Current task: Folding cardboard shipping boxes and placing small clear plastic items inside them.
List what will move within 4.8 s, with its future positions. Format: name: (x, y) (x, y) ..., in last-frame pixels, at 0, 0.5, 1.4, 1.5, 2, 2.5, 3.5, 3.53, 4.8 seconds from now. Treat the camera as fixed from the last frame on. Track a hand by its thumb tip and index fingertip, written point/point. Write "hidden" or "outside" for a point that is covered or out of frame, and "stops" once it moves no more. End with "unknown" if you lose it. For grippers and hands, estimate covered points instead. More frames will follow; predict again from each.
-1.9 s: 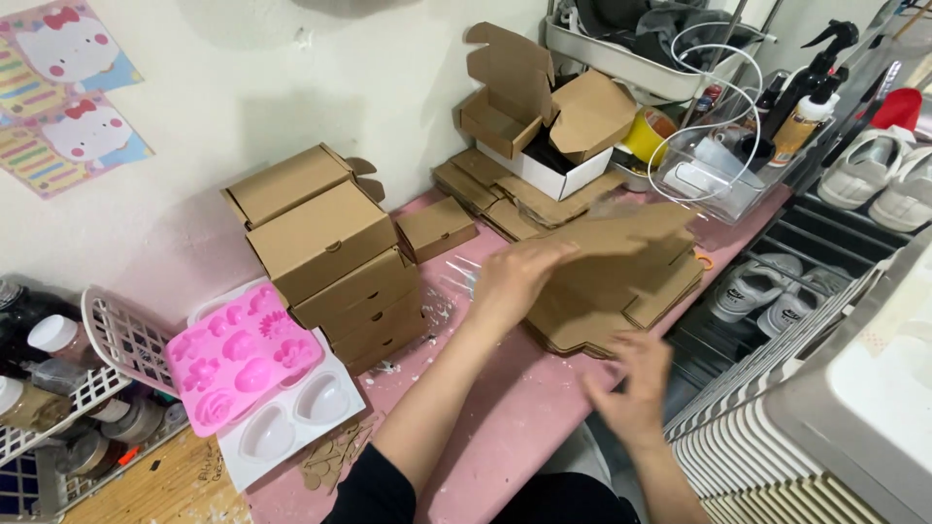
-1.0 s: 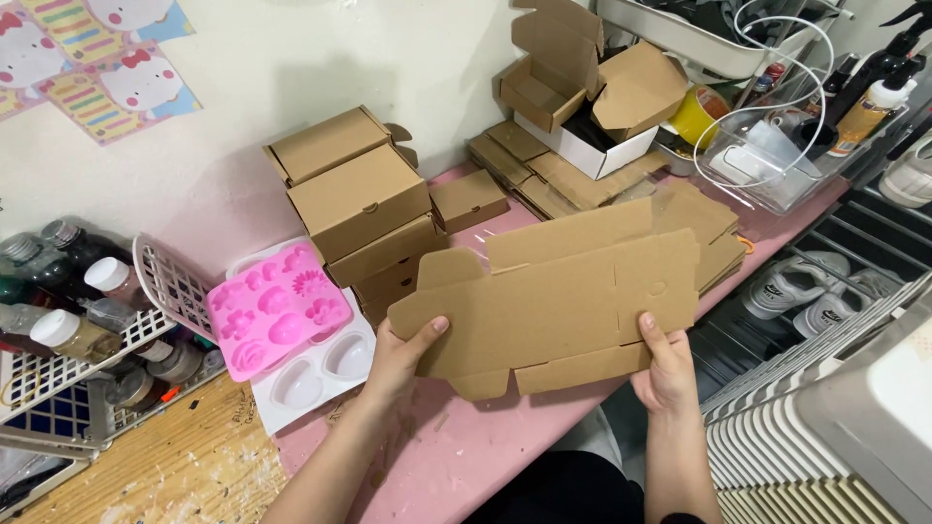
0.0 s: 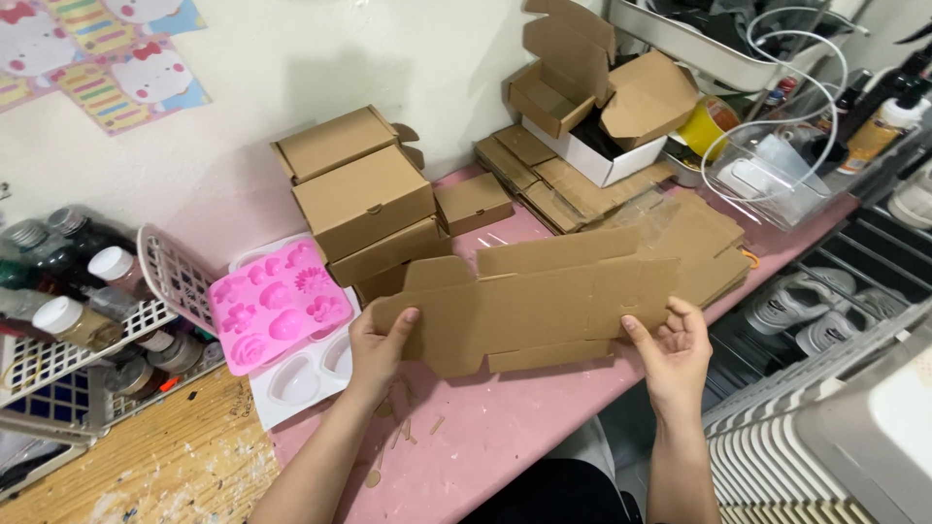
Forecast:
brown cardboard mailer box: (527, 309) (513, 328) (615, 264) (579, 252) (574, 254) (585, 250) (542, 277) (543, 281) (560, 242)
left hand: (413, 313)/(411, 307) (400, 313)/(395, 307) (578, 399)/(549, 334) (588, 377)/(540, 347) (459, 346)/(452, 348) (550, 348)/(552, 289) (509, 351)/(495, 294) (506, 350)/(498, 297) (452, 286)/(481, 267)
right hand: (633, 322)/(660, 296) (645, 334)/(617, 282) (595, 334)/(631, 311) (556, 331)/(589, 314) (558, 323)/(592, 322) (568, 339)/(611, 321) (529, 388)/(522, 350) (532, 377)/(525, 341) (549, 367)/(553, 372)

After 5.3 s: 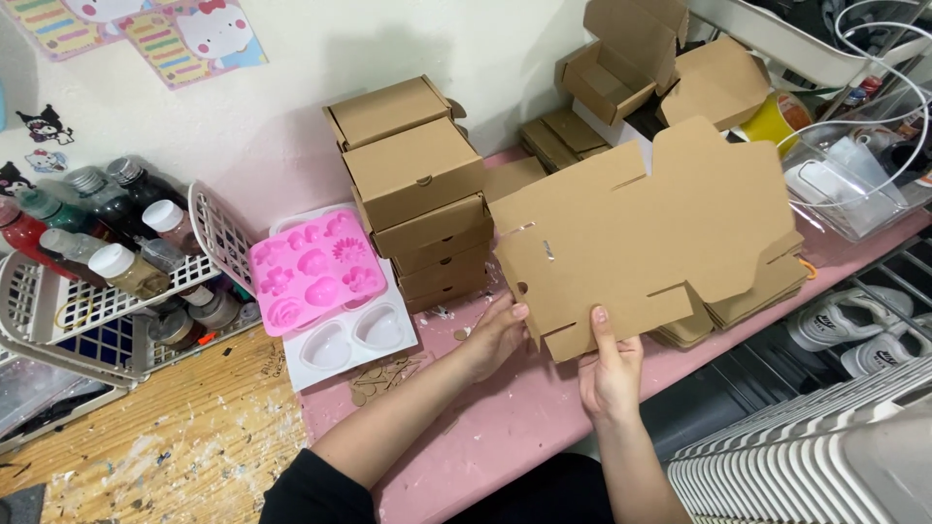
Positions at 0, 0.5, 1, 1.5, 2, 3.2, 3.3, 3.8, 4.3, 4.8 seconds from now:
brown cardboard mailer box: (644, 233) (599, 242) (601, 243) (620, 253) (613, 264) (575, 327) (567, 336) (555, 354) (522, 370) (511, 363)
left hand: (529, 307)/(544, 285) (528, 308)/(543, 289) (531, 301)/(542, 292) (502, 280)/(509, 261) (495, 286)/(506, 282) (522, 351)/(538, 349) (516, 354)/(538, 354) (526, 381)/(539, 375) (529, 373)/(533, 333) (525, 366)/(510, 303)
right hand: (603, 312)/(600, 295) (584, 315)/(613, 296) (594, 283)/(591, 279) (550, 396)/(549, 387) (700, 324)/(753, 299) (620, 336)/(626, 318) (605, 347)/(615, 306) (589, 340)/(574, 311) (556, 325)/(554, 309) (590, 390)/(584, 321)

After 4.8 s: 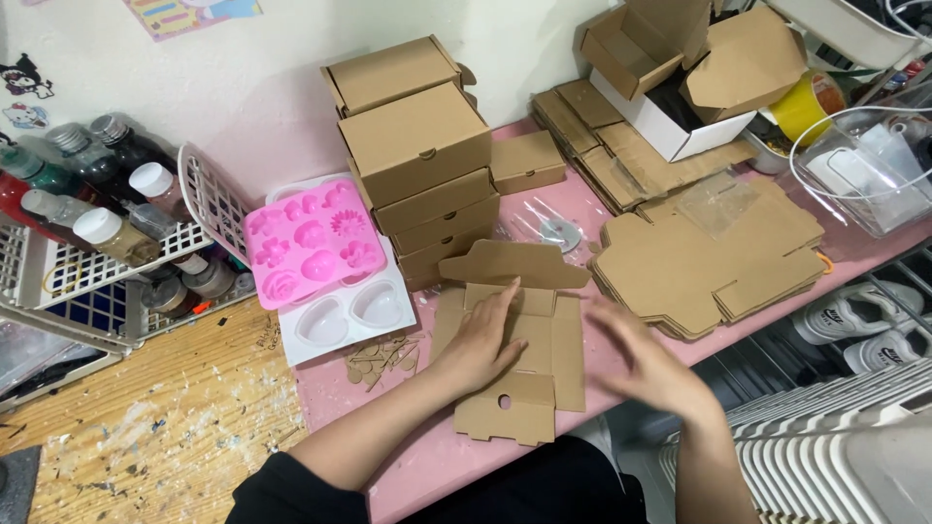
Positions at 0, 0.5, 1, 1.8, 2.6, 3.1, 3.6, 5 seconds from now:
brown cardboard mailer box: (513, 342) (514, 336) (510, 337) (507, 332) (503, 336) (505, 338) (504, 348) (553, 352)
left hand: (527, 345)/(514, 279) (527, 356)/(525, 305) (518, 354)/(514, 308) (507, 472)/(532, 374) (500, 458)/(528, 391) (483, 455)/(496, 365) (438, 422)/(455, 331) (487, 458)/(475, 306)
right hand: (594, 374)/(591, 302) (553, 317)/(560, 296) (525, 340)/(526, 325) (580, 418)/(558, 300) (567, 395)/(566, 331) (528, 391)/(520, 340) (571, 459)/(529, 374) (613, 362)/(621, 329)

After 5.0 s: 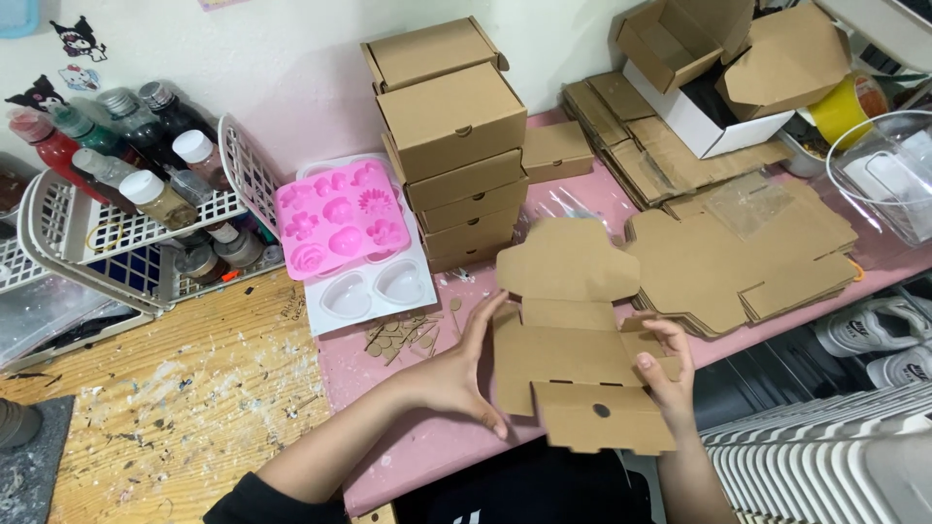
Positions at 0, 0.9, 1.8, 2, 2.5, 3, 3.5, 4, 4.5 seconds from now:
brown cardboard mailer box: (574, 342) (564, 333) (550, 333) (554, 334) (575, 335) (567, 341) (570, 323) stops
left hand: (505, 437)/(500, 292) (515, 407)/(500, 326) (530, 361)/(510, 293) (523, 338)/(491, 283) (536, 352)/(506, 285) (518, 327)/(531, 307) (546, 369)/(525, 282) (560, 376)/(525, 280) (545, 376)/(523, 285)
right hand: (633, 357)/(642, 325) (586, 374)/(602, 348) (563, 357)/(578, 310) (583, 341)/(616, 288) (653, 344)/(653, 292) (626, 334)/(609, 317) (649, 335)/(624, 286) (595, 385)/(612, 302) (567, 375)/(623, 285)

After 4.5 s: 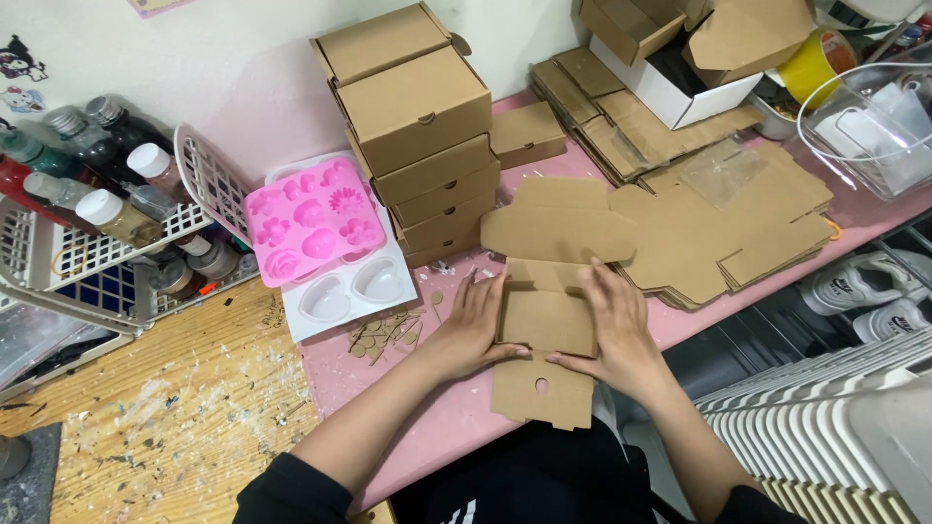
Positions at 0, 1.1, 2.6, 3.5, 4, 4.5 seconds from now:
brown cardboard mailer box: (549, 309) (531, 320) (547, 295) (549, 286) stops
left hand: (530, 360)/(501, 271) (480, 417)/(463, 321) (507, 344)/(498, 317) (513, 342)/(495, 312) (515, 342)/(499, 293) (518, 350)/(520, 313)
right hand: (550, 357)/(598, 262) (533, 393)/(489, 323) (546, 328)/(505, 295) (570, 365)/(614, 319) (593, 350)/(619, 325) (567, 352)/(585, 316)

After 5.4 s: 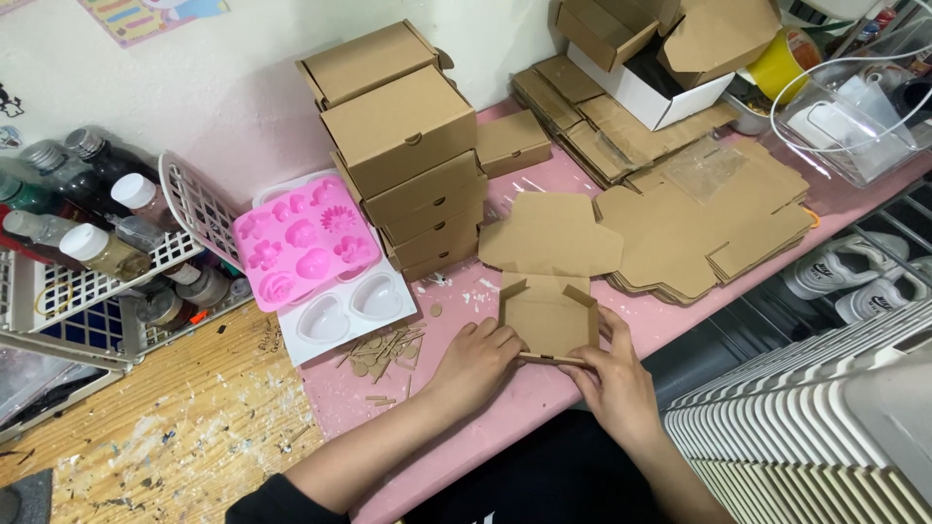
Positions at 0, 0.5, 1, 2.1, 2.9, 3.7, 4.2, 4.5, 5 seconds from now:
brown cardboard mailer box: (548, 295) (546, 307) (564, 322) (444, 302) (511, 293) (536, 300) (540, 300) (542, 300) (541, 324)
clear plastic bag with grey heart-shaped item: (530, 185) (530, 185) (530, 185) (530, 233) (538, 329) (541, 342) (540, 334) stops
left hand: (509, 362)/(515, 351) (532, 381)/(503, 311) (535, 381)/(504, 291) (429, 331)/(396, 298) (498, 318)/(477, 299) (491, 317)/(455, 288) (492, 309)/(495, 303) (495, 300)/(469, 271) (498, 298)/(486, 293)
right hand: (566, 368)/(572, 354) (559, 384)/(592, 325) (572, 404)/(610, 324) (528, 234)/(544, 189) (550, 327)/(561, 308) (563, 332)/(584, 283) (583, 298)/(601, 274) (579, 287)/(613, 245) (582, 290)/(589, 269)

